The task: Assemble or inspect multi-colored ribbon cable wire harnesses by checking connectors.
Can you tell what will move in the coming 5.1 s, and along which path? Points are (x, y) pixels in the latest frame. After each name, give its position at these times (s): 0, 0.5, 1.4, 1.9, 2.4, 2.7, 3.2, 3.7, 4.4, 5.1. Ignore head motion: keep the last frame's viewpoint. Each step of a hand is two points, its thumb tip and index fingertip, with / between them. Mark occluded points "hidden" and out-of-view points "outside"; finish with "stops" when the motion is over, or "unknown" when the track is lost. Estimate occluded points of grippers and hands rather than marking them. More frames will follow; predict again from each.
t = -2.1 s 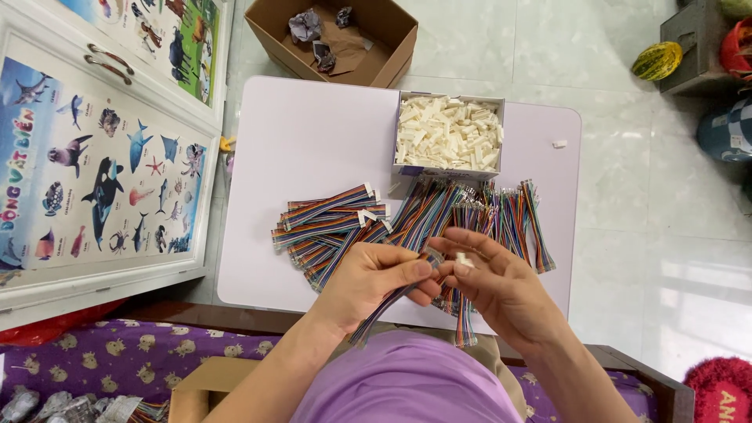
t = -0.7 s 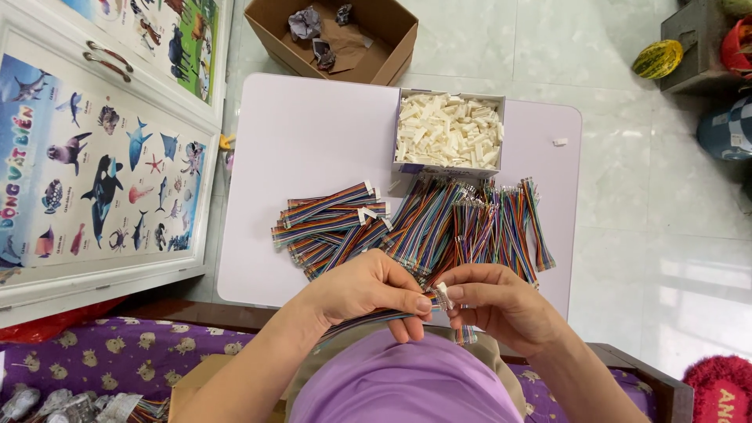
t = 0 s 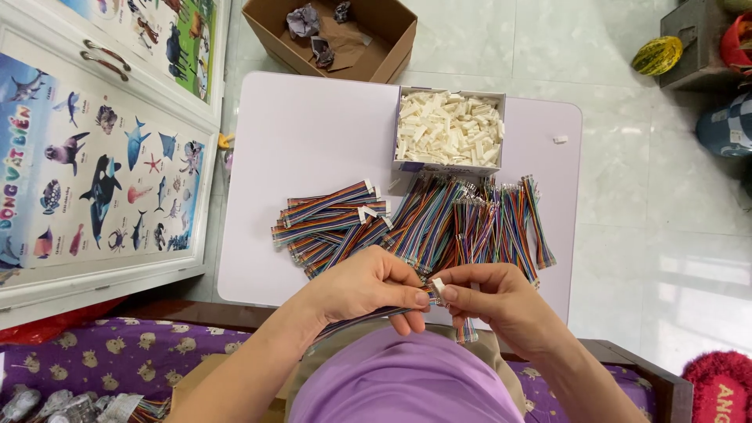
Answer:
rainbow ribbon cable: (376, 314) (373, 323) (385, 299) (388, 306) (394, 302) (368, 292) (368, 283) (391, 293) (382, 276) (389, 270)
small white plastic connector: (438, 288) (429, 295) (438, 274) (439, 283) (435, 275) (431, 277) (430, 275) (435, 272) (432, 262) (432, 255)
left hand: (426, 298)/(424, 309) (425, 305)/(421, 313) (420, 270)/(425, 279) (421, 280)/(424, 285) (422, 282)/(423, 286) (420, 282)/(420, 292) (416, 284)/(412, 297) (416, 270)/(419, 281) (419, 277)/(411, 292) (424, 272)/(413, 276)
right hand: (447, 289)/(433, 286) (436, 296)/(430, 293) (444, 277)/(436, 276) (444, 286)/(436, 282) (441, 281)/(436, 280) (432, 283)/(428, 281) (431, 280)/(428, 277) (440, 275)/(436, 273) (434, 269)/(430, 267) (436, 261)/(432, 259)

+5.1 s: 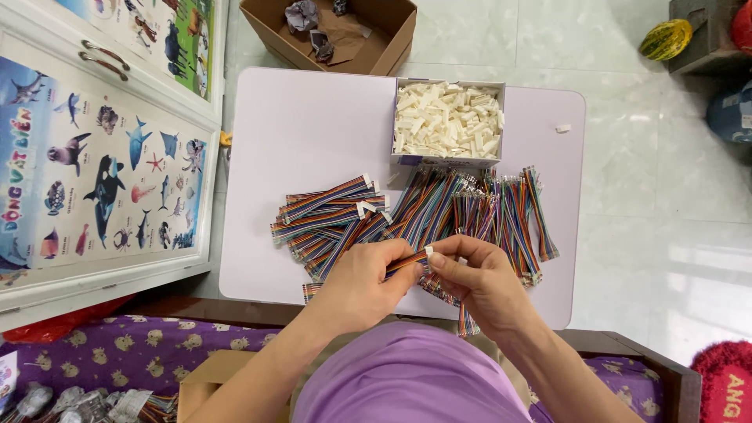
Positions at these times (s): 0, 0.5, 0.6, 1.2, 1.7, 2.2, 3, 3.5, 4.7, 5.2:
rainbow ribbon cable: (385, 269) (344, 229) (342, 239) stops
rainbow ribbon cable: (464, 315) (464, 315) (473, 266) (455, 238) (440, 239) (429, 271) (423, 289) (399, 291) (384, 306) (394, 300)
small white plastic connector: (429, 253) (367, 204) (366, 205) stops
small white plastic connector: hidden hidden hidden hidden hidden hidden hidden (459, 246) (448, 277) (448, 283)
left hand: (422, 270)/(411, 274) (367, 215)/(358, 198) (386, 223)/(375, 198) (451, 285)/(465, 280) (435, 235)/(447, 239) (435, 233)/(449, 237) (446, 254)/(457, 264) (426, 267)/(435, 273) (427, 294)/(429, 305) (431, 293)/(431, 304)
right hand: (434, 258)/(430, 256) (481, 315)/(491, 329) (470, 326)/(472, 339) (457, 293)/(454, 306) (447, 309)/(463, 321) (466, 256)/(448, 265) (451, 226)/(435, 235) (457, 258)/(446, 217) (463, 278)/(450, 271) (461, 281)/(443, 274)

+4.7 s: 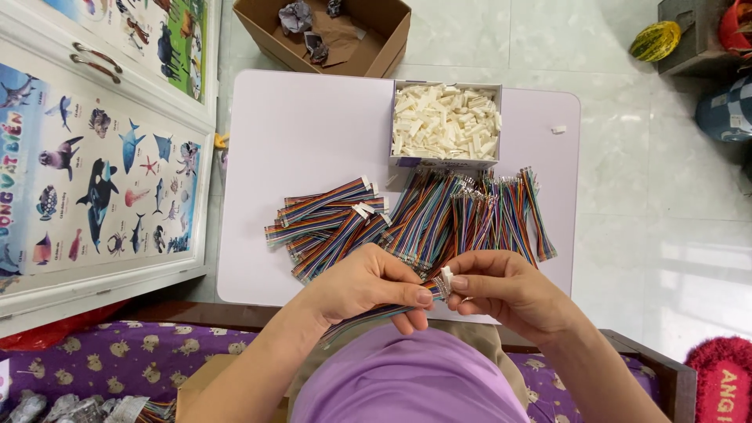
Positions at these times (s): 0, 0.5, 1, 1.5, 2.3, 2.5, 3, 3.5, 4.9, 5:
rainbow ribbon cable: (382, 311) (381, 308) (373, 311) (377, 317) (377, 280) (376, 275) (339, 241) (341, 236) (332, 242) (332, 242)
small white plastic connector: (447, 278) (447, 284) (443, 279) (438, 272) (432, 260) (424, 254) (363, 208) stops
handful of white plastic connectors: hidden hidden hidden hidden hidden hidden hidden (437, 125) (455, 266) (453, 268)
left hand: (426, 296)/(428, 307) (430, 294)/(429, 305) (431, 295)/(432, 301) (428, 285)/(433, 293) (419, 276)/(408, 289) (414, 267)/(405, 274) (351, 219)/(342, 202) (355, 229)/(351, 216) (415, 264)/(426, 255) (414, 257)/(426, 252)
right hand: (461, 279)/(449, 272) (460, 282)/(442, 275) (450, 280)/(438, 275) (441, 279)/(437, 276) (438, 266)/(434, 264) (431, 261)/(426, 260) (419, 126)/(426, 86) (413, 128)/(418, 121) (418, 265)/(421, 288) (416, 269)/(420, 292)

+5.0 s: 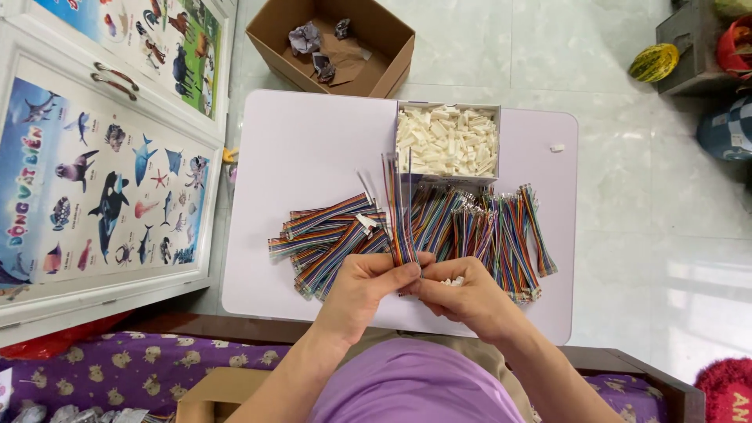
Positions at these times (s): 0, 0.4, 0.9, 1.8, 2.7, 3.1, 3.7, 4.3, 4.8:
rainbow ribbon cable: (401, 226) (385, 239) (392, 313) (391, 317) (380, 315) (374, 301) (415, 313) (378, 301) (362, 301)
handful of white plastic connectors: (452, 282) (452, 292) (482, 252) (483, 256) (468, 267) (453, 271) (455, 253) (465, 277) (456, 294)
left hand: (414, 271)/(426, 266) (393, 240)/(408, 240) (424, 266)/(431, 270) (426, 272)/(433, 277) (420, 270)/(427, 276) (403, 260)/(415, 263) (440, 286)/(451, 280) (413, 271)/(424, 276) (411, 280)/(414, 294)
right hand: (416, 282)/(419, 305) (409, 299)/(415, 316) (441, 240)/(423, 253) (442, 249)/(423, 259) (420, 258)/(404, 259) (452, 223)/(414, 230) (451, 226)/(423, 216) (434, 253)/(431, 269) (441, 265)/(421, 268)

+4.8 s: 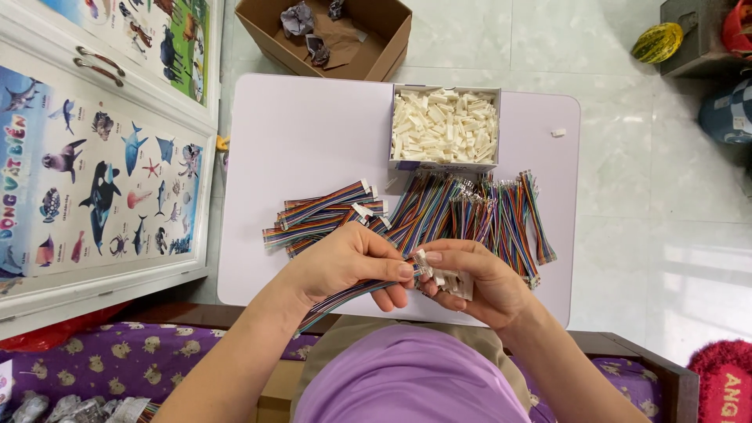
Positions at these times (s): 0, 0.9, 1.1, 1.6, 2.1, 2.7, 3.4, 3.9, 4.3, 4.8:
rainbow ribbon cable: (356, 290) (347, 294) (344, 295) (320, 310) (328, 303) (355, 280) (355, 269) (311, 231) (323, 220) (323, 220)
handful of white plastic connectors: (452, 282) (459, 262) (457, 263) (462, 260) (444, 264) (447, 266) (441, 258) (528, 234) (503, 258) (475, 283)
small white plastic connector: (421, 261) (411, 264) (410, 266) (391, 271) (375, 275) (392, 273) (384, 254) (334, 196) (374, 185) (374, 185)
left hand: (406, 268)/(409, 282) (402, 276)/(400, 286) (403, 277)/(400, 287) (413, 278)/(409, 290) (400, 281)/(399, 295) (396, 279)/(397, 295) (392, 266)/(385, 283) (372, 231)/(360, 199) (424, 263)/(420, 257) (455, 278)/(442, 265)
right hand: (437, 253)/(417, 256) (424, 267)/(416, 261) (427, 264)/(418, 262) (431, 263)/(430, 267) (416, 271)/(415, 271) (410, 273)/(408, 272) (409, 256)/(406, 255) (534, 190)/(503, 200) (461, 243)/(453, 267) (451, 251)/(455, 274)

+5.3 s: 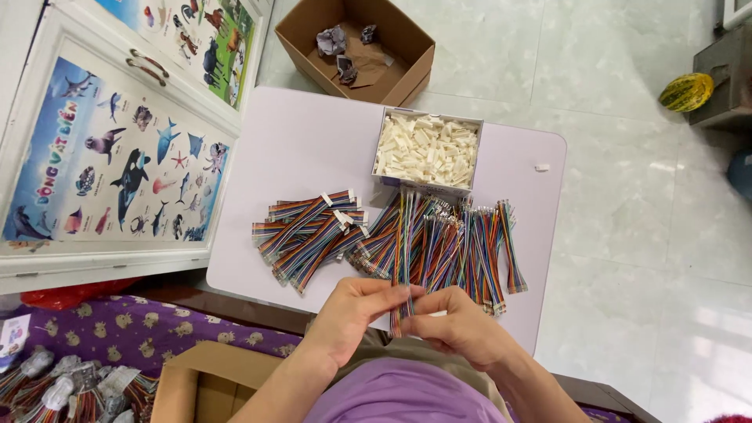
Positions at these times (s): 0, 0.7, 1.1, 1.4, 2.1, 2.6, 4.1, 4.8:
rainbow ribbon cable: (403, 261) (391, 286) (383, 262) (371, 282) (357, 329) (354, 327) (333, 321) (337, 325)
handful of white plastic connectors: (436, 321) (435, 331) (435, 319) (426, 333) hidden hidden (416, 299) (412, 301)
left hand: (403, 289)/(413, 294) (396, 287)/(410, 284) (391, 292)/(407, 294) (368, 261)/(382, 264) (387, 295)/(395, 302) (382, 291)/(391, 298) (361, 296)/(369, 302) (367, 302)/(380, 301)
right hand: (410, 321)/(409, 333) (410, 337)/(416, 349) (403, 313)/(410, 333) (392, 334)/(396, 354) (405, 262)/(391, 283) (399, 259)/(382, 279) (403, 268)/(394, 267) (388, 285)/(380, 286)

